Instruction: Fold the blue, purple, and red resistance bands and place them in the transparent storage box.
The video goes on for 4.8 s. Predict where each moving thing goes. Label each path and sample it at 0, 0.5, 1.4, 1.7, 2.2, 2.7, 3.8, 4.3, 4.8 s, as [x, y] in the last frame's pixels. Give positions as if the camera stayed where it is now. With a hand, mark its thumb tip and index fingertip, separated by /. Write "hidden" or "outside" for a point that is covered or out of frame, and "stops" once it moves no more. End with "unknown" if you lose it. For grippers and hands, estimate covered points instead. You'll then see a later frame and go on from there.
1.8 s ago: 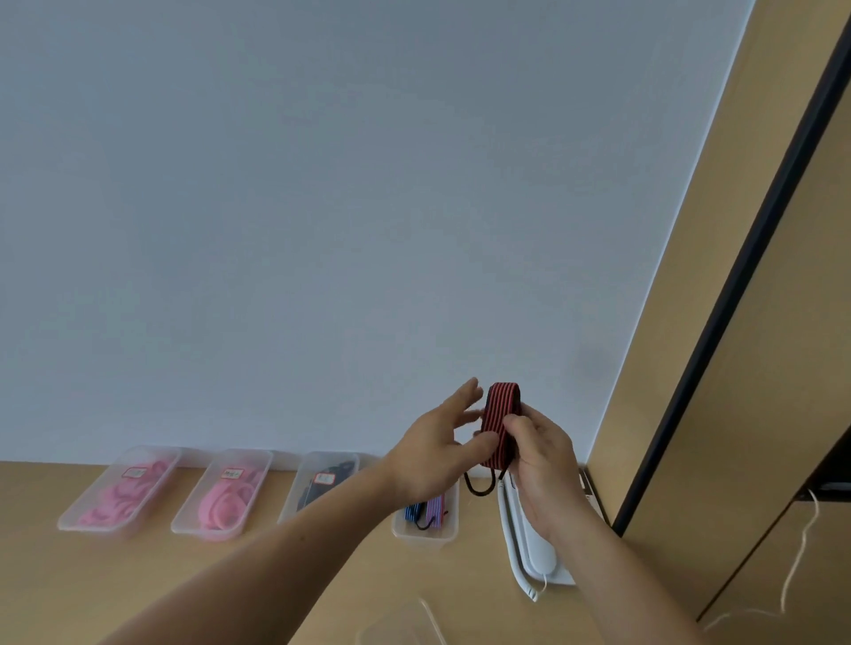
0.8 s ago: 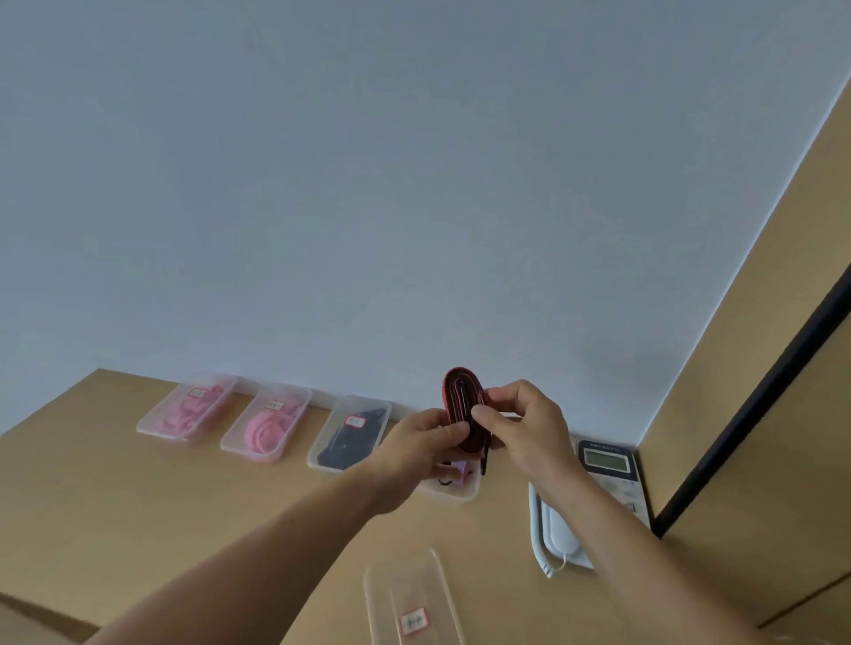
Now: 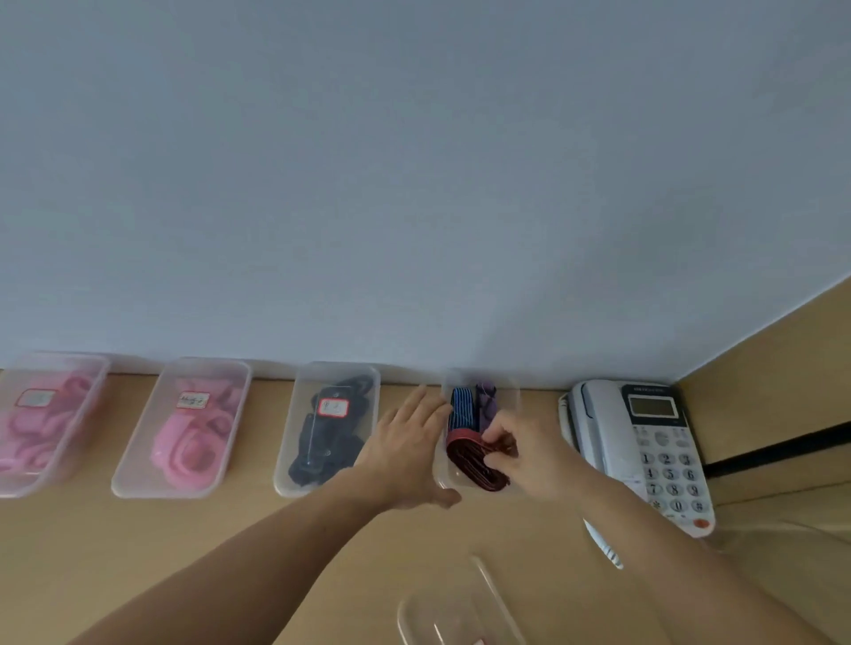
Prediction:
red striped resistance band: [476, 459] [476, 462] [481, 456] [481, 452] [494, 441] [508, 425] [517, 406] [507, 419] [503, 421]
blue striped resistance band: [463, 408] [463, 408] [463, 408] [463, 408] [452, 422] [461, 415] [466, 414] [458, 427] [458, 427]
left hand: [461, 493]/[449, 393] [465, 496]/[460, 413] [472, 464]/[468, 394] [464, 454]/[466, 392] [460, 458]/[473, 395] [468, 464]/[469, 415] [490, 441]/[484, 429] [475, 384]/[462, 392] [454, 399]/[479, 387]
right hand: [487, 458]/[483, 447] [486, 455]/[477, 444] [489, 436]/[474, 422] [477, 448]/[470, 420] [496, 435]/[497, 412] [512, 418]/[520, 396] [524, 401]/[532, 380] [511, 415]/[515, 388] [505, 419]/[505, 393]

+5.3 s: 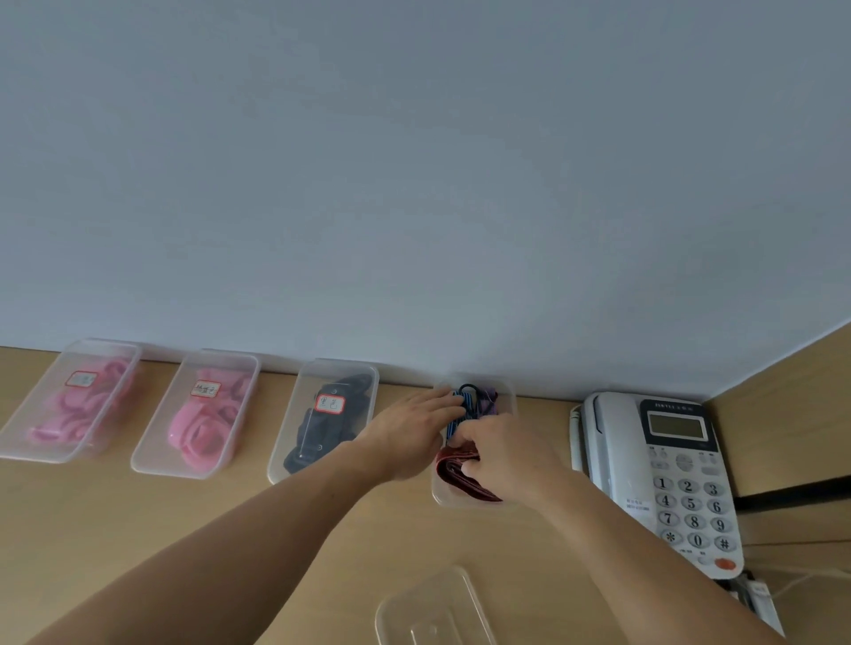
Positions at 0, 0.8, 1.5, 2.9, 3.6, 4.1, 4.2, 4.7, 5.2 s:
red striped resistance band: [461, 472] [475, 471] [477, 472] [475, 486] stops
transparent box lid with label: [433, 617] [433, 617] [433, 617] outside outside [490, 476] [492, 455] [477, 436] [474, 450]
left hand: [434, 422]/[465, 395] [460, 434]/[465, 398] [462, 429]/[463, 428] [406, 637]/[411, 565] outside/[381, 633] [434, 428]/[438, 429] [440, 410]/[442, 421] [431, 406]/[434, 425] [430, 412]/[436, 423]
right hand: [463, 454]/[446, 437] [483, 448]/[479, 439] [500, 448]/[499, 446] outside/[474, 600] outside [544, 427]/[540, 447] [529, 410]/[534, 428] [500, 399]/[513, 399] [505, 418]/[514, 432]

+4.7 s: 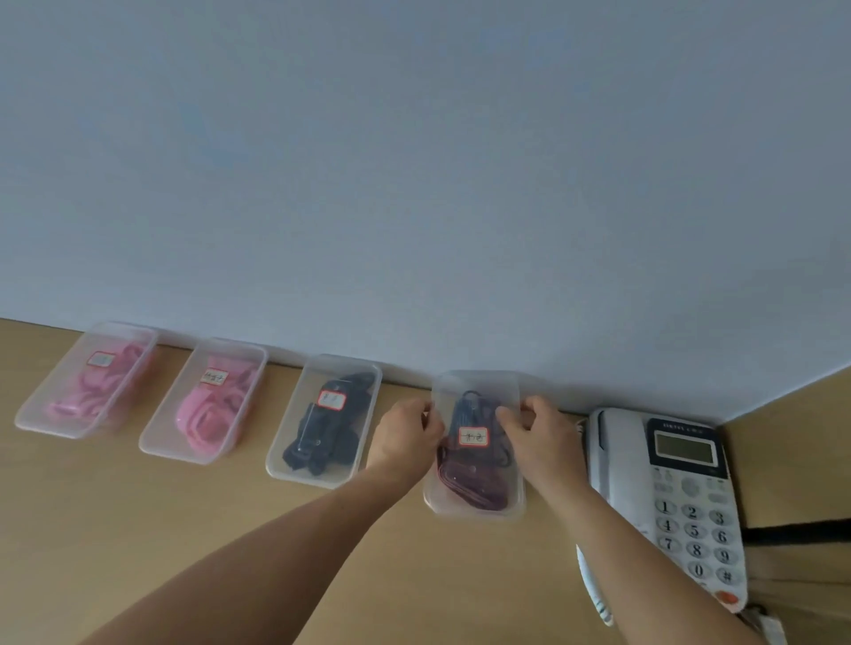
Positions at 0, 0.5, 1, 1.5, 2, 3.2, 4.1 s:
transparent box lid with label: [475, 443] [473, 457] [469, 472] [470, 472] [475, 467] [474, 446] [468, 445]
left hand: [431, 409]/[434, 428] [430, 416]/[436, 427] [432, 420]/[438, 428] [428, 430]/[439, 429] [433, 428]/[427, 399] [491, 438]/[476, 385] [481, 451]/[473, 397]
right hand: [501, 407]/[515, 409] [506, 427]/[514, 442] [505, 447]/[510, 447] [504, 439]/[503, 434] [506, 433]/[508, 431] [499, 436]/[499, 456] [482, 496]/[482, 475]

